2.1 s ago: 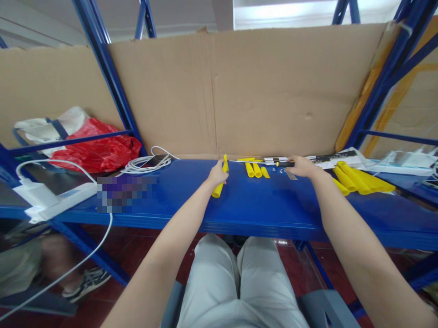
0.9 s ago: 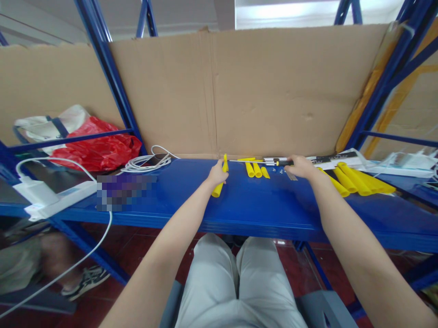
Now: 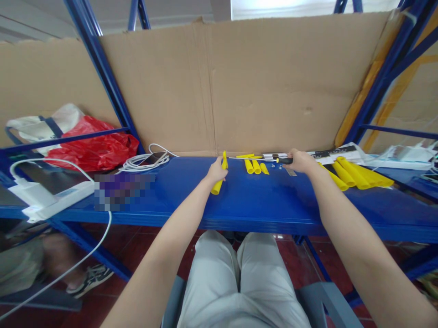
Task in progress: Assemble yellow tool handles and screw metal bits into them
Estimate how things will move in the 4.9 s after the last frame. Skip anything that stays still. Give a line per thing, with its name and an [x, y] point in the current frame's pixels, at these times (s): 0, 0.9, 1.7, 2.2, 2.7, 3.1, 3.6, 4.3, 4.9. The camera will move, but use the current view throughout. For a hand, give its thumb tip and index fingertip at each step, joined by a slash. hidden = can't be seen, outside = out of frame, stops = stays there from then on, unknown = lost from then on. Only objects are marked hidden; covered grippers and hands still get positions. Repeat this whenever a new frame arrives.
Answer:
yellow T-shaped scraper handle: [220, 176] [220, 176] [220, 176] [220, 177] [220, 177] [220, 176] [225, 174] [254, 172] [267, 171]
black-handled screwdriver: [277, 160] [277, 160] [277, 162] [278, 163] [278, 160] [279, 164] [261, 177] stops
left hand: [225, 173]/[224, 158] [225, 172]/[224, 159] [224, 172]/[224, 159] [225, 173]/[225, 159] [225, 173]/[224, 158] [225, 172]/[224, 158] [231, 170]/[231, 156] [262, 169]/[266, 155] [272, 170]/[277, 156]
right hand: [284, 165]/[285, 158] [285, 164]/[285, 160] [283, 167]/[284, 162] [284, 168]/[286, 163] [285, 165]/[285, 160] [287, 167]/[286, 163] [267, 182]/[273, 179] [266, 155]/[267, 156] [276, 154]/[278, 154]

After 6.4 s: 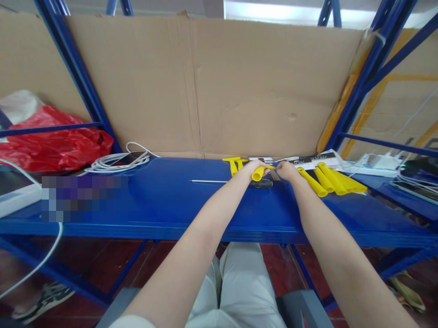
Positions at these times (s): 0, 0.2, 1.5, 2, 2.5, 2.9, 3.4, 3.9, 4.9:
yellow T-shaped scraper handle: [259, 170] [253, 171] [219, 171] [219, 172] [219, 172] [220, 172] [220, 172] [220, 173] [227, 176]
flat metal scraper blade: [275, 176] hidden hidden hidden hidden hidden hidden [272, 176] [261, 167]
right hand: [278, 170]/[274, 170] [276, 172]/[271, 172] [268, 173]/[261, 170] [267, 174]/[258, 172] [268, 172]/[259, 170] [266, 172]/[259, 170] [267, 171]/[260, 166] [269, 174]/[265, 171] unknown

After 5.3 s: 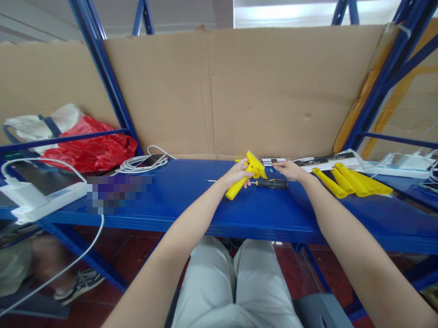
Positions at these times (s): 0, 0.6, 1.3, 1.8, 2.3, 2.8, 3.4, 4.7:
yellow T-shaped scraper handle: [243, 179] [245, 179] [242, 176] [251, 168] [255, 168] [261, 165] [259, 170] [261, 161]
flat metal scraper blade: [268, 164] [262, 158] [288, 174] stops
left hand: [254, 175]/[254, 159] [256, 175]/[257, 159] [251, 173]/[250, 156] [244, 173]/[260, 162] [247, 177]/[257, 170] [249, 176]/[262, 170] [244, 175]/[257, 167] [248, 176]/[258, 160]
right hand: [271, 167]/[268, 168] [269, 161]/[272, 166] [293, 176]/[294, 179] [285, 168]/[285, 171] [262, 168]/[255, 168] [265, 163]/[263, 164] [265, 171]/[264, 167] [275, 148]/[272, 149]

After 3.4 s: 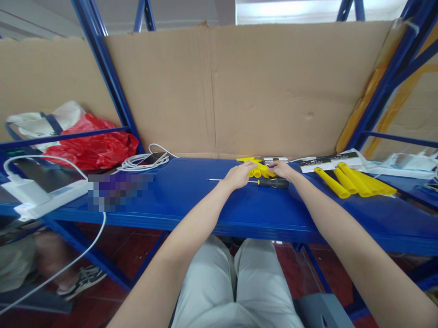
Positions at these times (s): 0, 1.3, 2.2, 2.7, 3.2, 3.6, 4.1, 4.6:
yellow T-shaped scraper handle: [261, 169] [263, 160] [247, 158] [242, 165] stops
left hand: [245, 174]/[258, 167] [250, 175]/[260, 159] [255, 173]/[251, 165] [247, 173]/[246, 166] [252, 175]/[255, 171] [245, 173]/[253, 172] [244, 173]/[249, 170] [244, 174]/[247, 169]
right hand: [267, 170]/[266, 167] [277, 148]/[275, 148] [261, 163]/[258, 157] [261, 167]/[256, 164] [262, 172]/[255, 172] [262, 174]/[254, 173] [260, 174]/[254, 173] [291, 166]/[289, 163]

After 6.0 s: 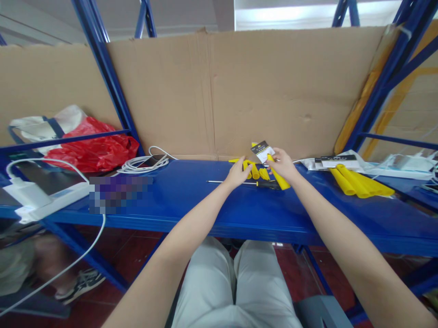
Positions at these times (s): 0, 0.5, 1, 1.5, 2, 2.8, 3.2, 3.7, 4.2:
yellow T-shaped scraper handle: [275, 171] [262, 175] [263, 176] [259, 172] [241, 166] [223, 161] [226, 168] [231, 171] [232, 173]
black and white card sleeve: [264, 152] [249, 157] [253, 156] [248, 153] [246, 162] [257, 155] [280, 153] [274, 158] [273, 161]
left hand: [250, 165]/[248, 157] [241, 161]/[244, 158] [253, 164]/[254, 165] [249, 155]/[253, 155] [227, 147]/[232, 151] [224, 158]/[214, 155] [226, 159]/[220, 155] [235, 162]/[230, 157] [237, 165]/[237, 160]
right hand: [263, 162]/[267, 149] [252, 166]/[258, 153] [252, 165]/[259, 153] [257, 156]/[260, 159] [253, 157]/[262, 165] [265, 147]/[270, 157] [291, 155]/[291, 155] [282, 156]/[281, 152] [282, 159]/[282, 154]

